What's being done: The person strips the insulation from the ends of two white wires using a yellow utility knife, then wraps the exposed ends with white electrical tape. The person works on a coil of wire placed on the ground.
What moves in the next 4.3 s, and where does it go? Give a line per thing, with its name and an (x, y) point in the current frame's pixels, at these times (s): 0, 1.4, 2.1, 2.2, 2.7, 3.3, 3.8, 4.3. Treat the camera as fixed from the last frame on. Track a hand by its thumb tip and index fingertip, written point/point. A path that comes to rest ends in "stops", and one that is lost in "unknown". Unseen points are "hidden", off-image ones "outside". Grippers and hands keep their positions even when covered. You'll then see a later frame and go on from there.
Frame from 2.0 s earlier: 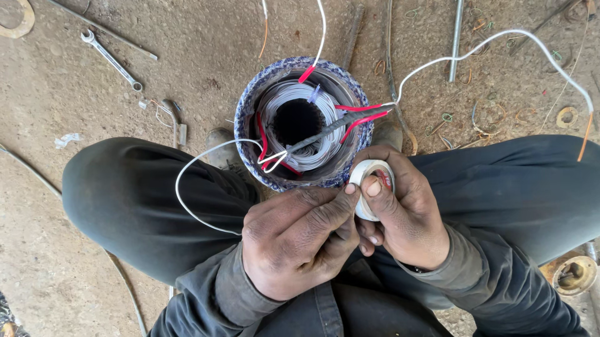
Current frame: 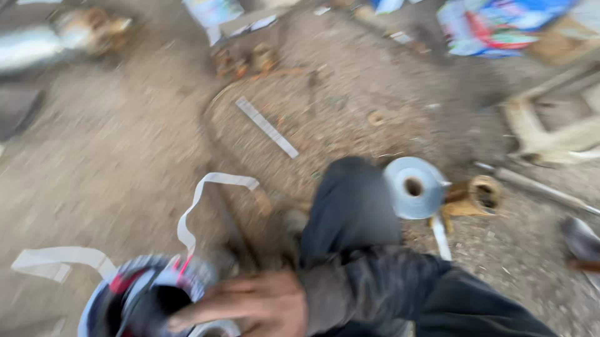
roll of white electrical tape: (216, 330) (226, 273) (202, 247) (202, 249) (172, 293) (149, 283) (128, 267) (134, 275)
white lead wire with black and red sleeving: (187, 243) (177, 237) (188, 196) (187, 198) (184, 208) (169, 233) (164, 233) (162, 231)
left hand: (205, 329)/(200, 331) (147, 302)/(148, 266) (161, 304)/(131, 281) (183, 301)/(149, 281) (174, 313)/(156, 298) (154, 297)/(145, 281) (142, 284)/(121, 283) (155, 312)/(157, 272)
right hand: outside/(199, 323) (175, 269)/(169, 268) (167, 222)/(174, 242) (170, 219)/(179, 241) (178, 244)/(174, 251) (176, 279)/(157, 275) (152, 276)/(141, 277) (147, 272)/(145, 284)

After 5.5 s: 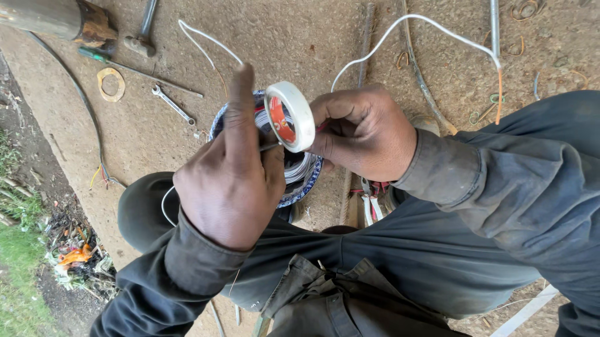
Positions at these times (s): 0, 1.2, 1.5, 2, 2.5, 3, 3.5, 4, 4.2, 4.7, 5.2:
roll of white electrical tape: (289, 116) (284, 159) (279, 99) (274, 151) (279, 94) (268, 157) (283, 91) (262, 152) (257, 90) (261, 99) (286, 83)
white lead wire with black and red sleeving: (332, 90) (331, 77) (328, 79) (328, 74) (334, 69) (335, 63) (342, 58) (333, 61) (332, 65) (334, 58) (329, 67)
left hand: (268, 146)/(249, 87) (299, 199)/(295, 136) (261, 134)/(230, 73) (275, 177)/(272, 112) (262, 124)/(238, 62) (282, 194)/(263, 144) (294, 137)/(252, 85) (286, 181)/(257, 150) (262, 123)/(212, 75) (282, 145)/(250, 81) (269, 119)/(220, 49)
right hand: (307, 144)/(298, 132) (307, 126)/(297, 118) (305, 131)/(295, 117) (307, 124)/(295, 112) (316, 120)/(302, 109) (313, 112)/(302, 104) (320, 114)/(311, 102) (312, 113)/(301, 102) (309, 115)/(301, 105) (315, 106)/(303, 100) (307, 117)/(298, 107)

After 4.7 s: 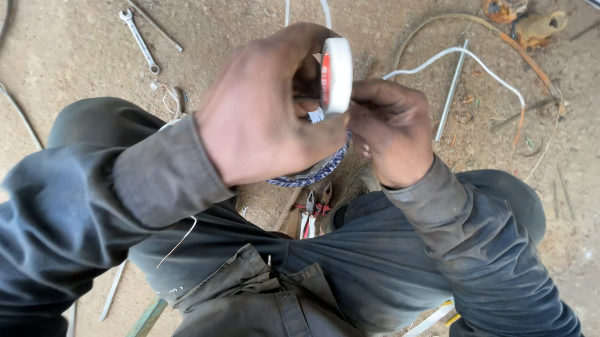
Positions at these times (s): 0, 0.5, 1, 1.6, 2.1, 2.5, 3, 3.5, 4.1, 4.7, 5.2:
roll of white electrical tape: (336, 77) (347, 76) (329, 95) (340, 76) (313, 134) (334, 73) (318, 134) (330, 74) (329, 70) (309, 136) (329, 76)
white lead wire with black and red sleeving: (384, 78) (384, 82) (381, 73) (377, 80) (377, 78) (384, 83) (399, 87) (397, 87) (405, 85) (400, 87) (400, 90)
left hand: (332, 126)/(333, 56) (306, 100)/(313, 14) (320, 136)/(331, 69) (321, 118)/(325, 46) (310, 157)/(319, 105) (336, 113)/(324, 26) (318, 173)/(342, 120) (336, 118)/(319, 57) (302, 108)/(304, 19) (314, 179)/(340, 110) (335, 117)/(319, 56)
right hand: (345, 109)/(340, 98) (343, 114)/(337, 102) (346, 112)/(336, 94) (338, 121)/(333, 103) (336, 111)/(330, 103) (339, 122)/(335, 106) (331, 116)/(327, 106) (339, 117)/(336, 111) (335, 115)/(333, 105) (333, 116)/(329, 102) (333, 119)/(331, 110)

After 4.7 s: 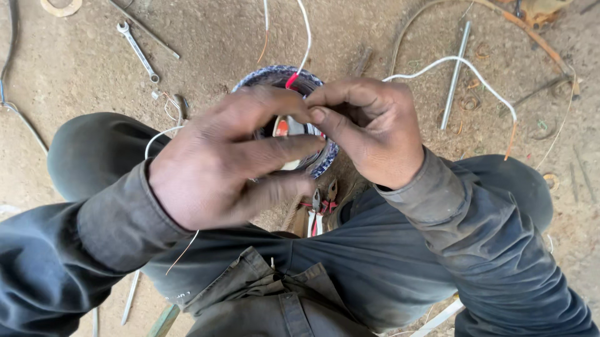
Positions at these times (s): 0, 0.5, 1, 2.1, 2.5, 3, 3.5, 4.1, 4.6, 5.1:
roll of white electrical tape: (289, 139) (308, 75) (285, 96) (326, 68) (298, 82) (309, 64) (299, 142) (300, 72) (298, 145) (291, 75)
white lead wire with black and red sleeving: (384, 81) (384, 83) (389, 83) (401, 76) (421, 74) (398, 78) (421, 82) (385, 79) (419, 81) (391, 77)
left hand: (301, 181)/(315, 111) (317, 117)/(296, 56) (290, 129)/(284, 61) (306, 117)/(299, 53) (309, 132)/(301, 69) (291, 113)/(275, 24) (311, 181)/(301, 98) (313, 116)/(295, 55) (306, 194)/(302, 122) (300, 112)/(279, 27)
right hand: (319, 115)/(313, 101) (320, 118)/(316, 109) (315, 116)/(308, 105) (324, 109)/(339, 106) (330, 105)/(325, 94) (318, 110)/(316, 98) (323, 108)/(312, 94) (323, 117)/(322, 111) (312, 112)/(309, 101) (323, 114)/(319, 105)

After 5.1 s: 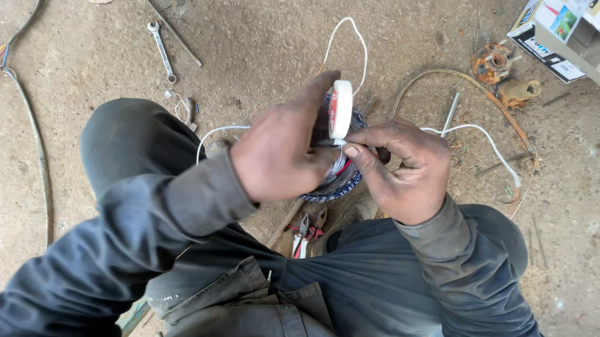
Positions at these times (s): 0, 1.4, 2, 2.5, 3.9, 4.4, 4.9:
roll of white electrical tape: (340, 110) (332, 135) (341, 109) (339, 171) (334, 116) (337, 93) (331, 151)
white lead wire with black and red sleeving: (422, 129) (451, 133) (442, 132) (447, 133) (446, 139) (454, 132) (447, 137)
left hand: (341, 142)/(339, 70) (344, 173)/(350, 107) (324, 144)/(326, 65) (337, 203)/(362, 135) (333, 154)/(322, 72) (363, 122)/(345, 103) (330, 181)/(340, 143)
right hand: (356, 147)/(355, 139) (352, 140)/(356, 126) (350, 147)/(354, 137) (354, 141)/(354, 129) (352, 147)/(353, 136) (354, 138)/(358, 127) (351, 139)/(353, 129)

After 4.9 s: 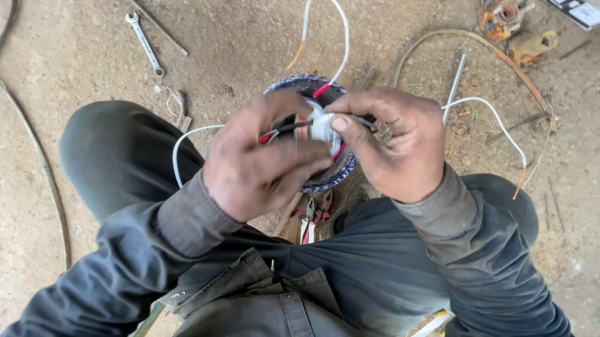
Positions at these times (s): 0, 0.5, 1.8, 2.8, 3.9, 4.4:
roll of white electrical tape: (315, 136) (316, 88) (315, 150) (296, 157) (313, 147) (318, 88)
left hand: (319, 167)/(321, 127) (339, 135)/(314, 83) (310, 176)/(327, 119) (297, 176)/(316, 127) (297, 182)/(324, 130) (320, 132)/(306, 55)

